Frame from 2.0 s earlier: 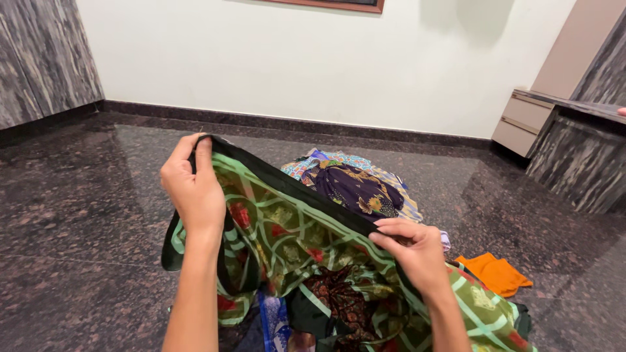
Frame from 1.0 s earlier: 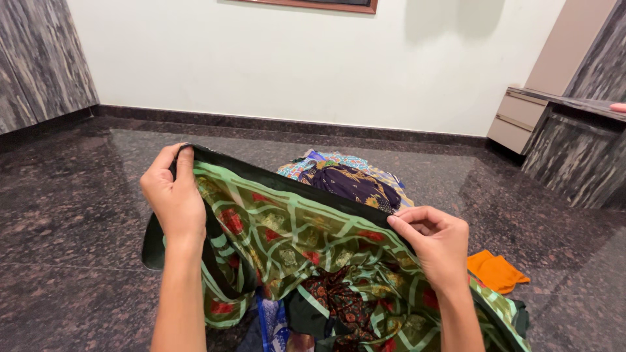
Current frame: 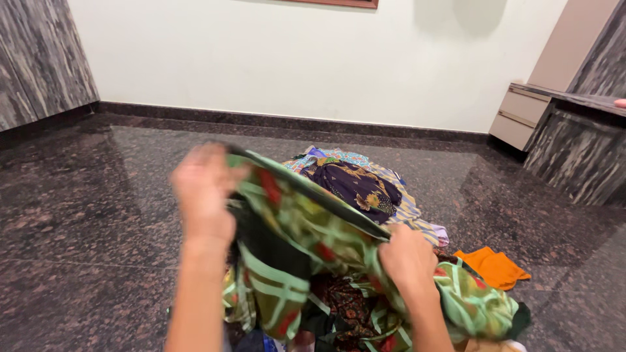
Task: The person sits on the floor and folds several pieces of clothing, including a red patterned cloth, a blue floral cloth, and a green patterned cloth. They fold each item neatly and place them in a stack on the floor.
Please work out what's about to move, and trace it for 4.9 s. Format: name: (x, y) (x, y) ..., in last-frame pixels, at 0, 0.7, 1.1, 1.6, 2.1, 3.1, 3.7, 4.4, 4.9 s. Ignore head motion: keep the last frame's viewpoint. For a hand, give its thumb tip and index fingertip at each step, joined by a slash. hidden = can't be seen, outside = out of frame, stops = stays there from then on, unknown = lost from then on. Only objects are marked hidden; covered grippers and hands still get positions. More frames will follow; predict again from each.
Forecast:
green patterned cloth with dark border: (313, 235) (332, 225) (305, 242) (295, 264) (298, 249) (289, 250) (300, 249) (313, 256) (312, 244)
left hand: (224, 153)/(232, 154) (126, 161)/(146, 166) (273, 161)/(282, 158) (291, 169)/(300, 169) (223, 155)/(234, 158) (207, 158)/(219, 162) (203, 160)/(214, 161) (255, 188)/(256, 172) (250, 186)/(259, 184)
right hand: (387, 245)/(389, 232) (473, 176)/(463, 151) (349, 219)/(345, 210) (307, 265)/(309, 249) (349, 240)/(353, 229) (352, 246)/(350, 236) (369, 232)/(372, 228) (353, 203)/(352, 201) (364, 228)/(362, 217)

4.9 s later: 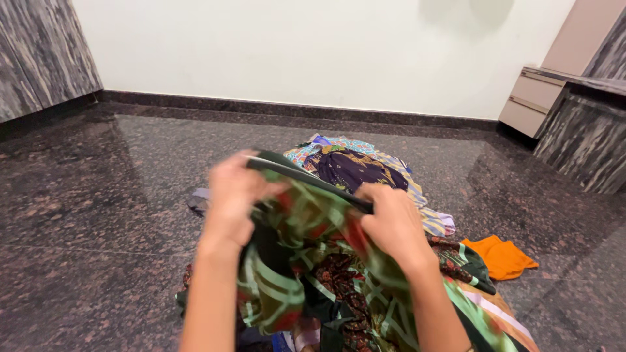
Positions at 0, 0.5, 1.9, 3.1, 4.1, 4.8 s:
green patterned cloth with dark border: (313, 230) (311, 227) (313, 242) (297, 256) (302, 244) (303, 244)
left hand: (250, 171)/(259, 169) (132, 167)/(136, 166) (216, 163)/(224, 155) (259, 165)/(261, 162) (257, 156)/(252, 162) (215, 153)/(210, 170)
right hand: (367, 215)/(365, 203) (448, 152)/(426, 145) (370, 229)/(368, 207) (307, 238)/(322, 227) (341, 227)/(342, 220) (361, 229)/(366, 225)

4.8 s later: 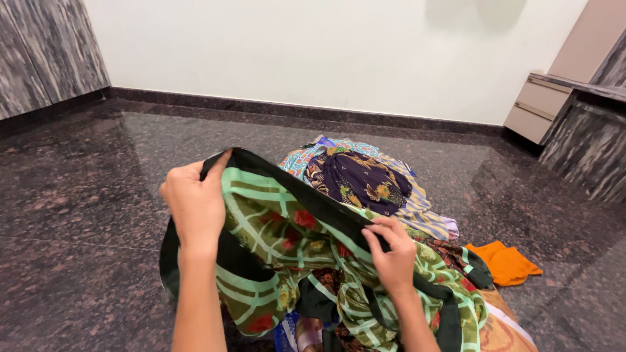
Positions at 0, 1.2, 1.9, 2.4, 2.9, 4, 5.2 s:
green patterned cloth with dark border: (308, 244) (313, 246) (321, 247) (309, 240) (333, 221) (330, 251) (320, 245)
left hand: (225, 152)/(219, 168) (238, 182)/(220, 187) (232, 160)/(240, 170) (123, 181)/(145, 202) (182, 161)/(192, 161) (329, 192)/(327, 185) (218, 172)/(217, 170)
right hand: (366, 231)/(371, 227) (376, 220)/(377, 220) (413, 238)/(415, 229) (461, 215)/(435, 213) (466, 187)/(481, 162) (342, 233)/(351, 207) (396, 265)/(398, 250)

